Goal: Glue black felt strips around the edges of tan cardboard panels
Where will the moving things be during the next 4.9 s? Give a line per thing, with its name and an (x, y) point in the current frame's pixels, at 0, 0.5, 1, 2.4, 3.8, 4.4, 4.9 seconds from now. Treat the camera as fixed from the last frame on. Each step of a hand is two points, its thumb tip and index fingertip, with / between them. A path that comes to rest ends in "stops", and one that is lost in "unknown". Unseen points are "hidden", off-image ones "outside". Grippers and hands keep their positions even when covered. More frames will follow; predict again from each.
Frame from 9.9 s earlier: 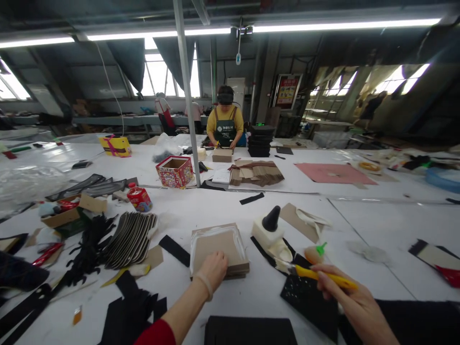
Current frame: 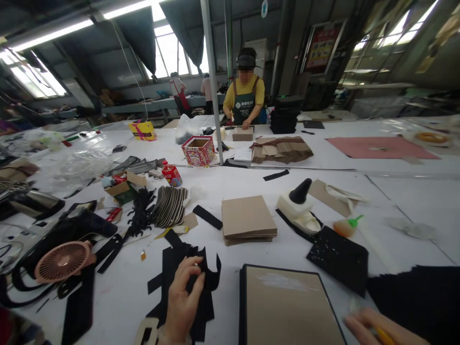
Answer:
yellow-handled glue brush: hidden (325, 328) (370, 340) (337, 289) (327, 279) stops
black felt strip: (205, 273) (279, 334) outside (287, 281) (283, 281) stops

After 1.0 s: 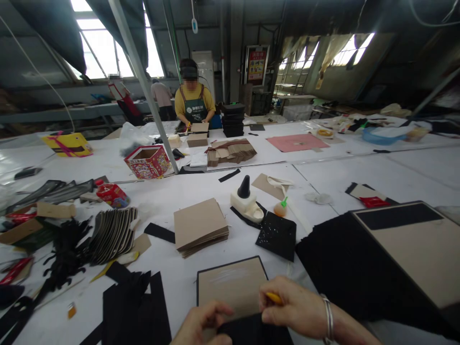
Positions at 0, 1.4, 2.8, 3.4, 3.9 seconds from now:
yellow-handled glue brush: (274, 298) (266, 264) (262, 258) stops
black felt strip: (248, 330) (232, 273) stops
right hand: (267, 320)/(267, 320) (258, 265)/(263, 273) (256, 261)/(262, 266) stops

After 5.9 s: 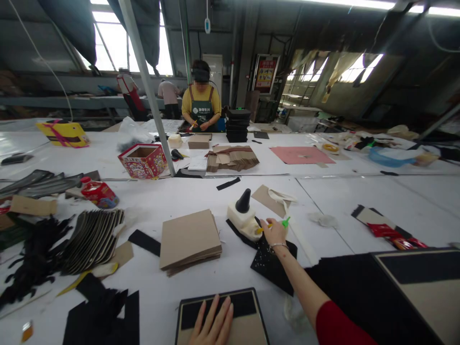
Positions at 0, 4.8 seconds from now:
yellow-handled glue brush: (260, 230) (283, 239)
left hand: (229, 335)/(234, 311) (214, 334)/(214, 301)
right hand: (261, 219)/(265, 222) (243, 306)/(248, 278)

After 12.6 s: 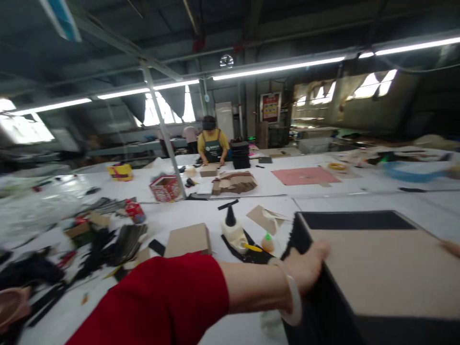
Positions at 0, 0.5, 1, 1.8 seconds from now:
black felt strip: hidden hidden (351, 219) (371, 226)
stack of black felt and cardboard panels: hidden hidden (389, 303) (410, 304)

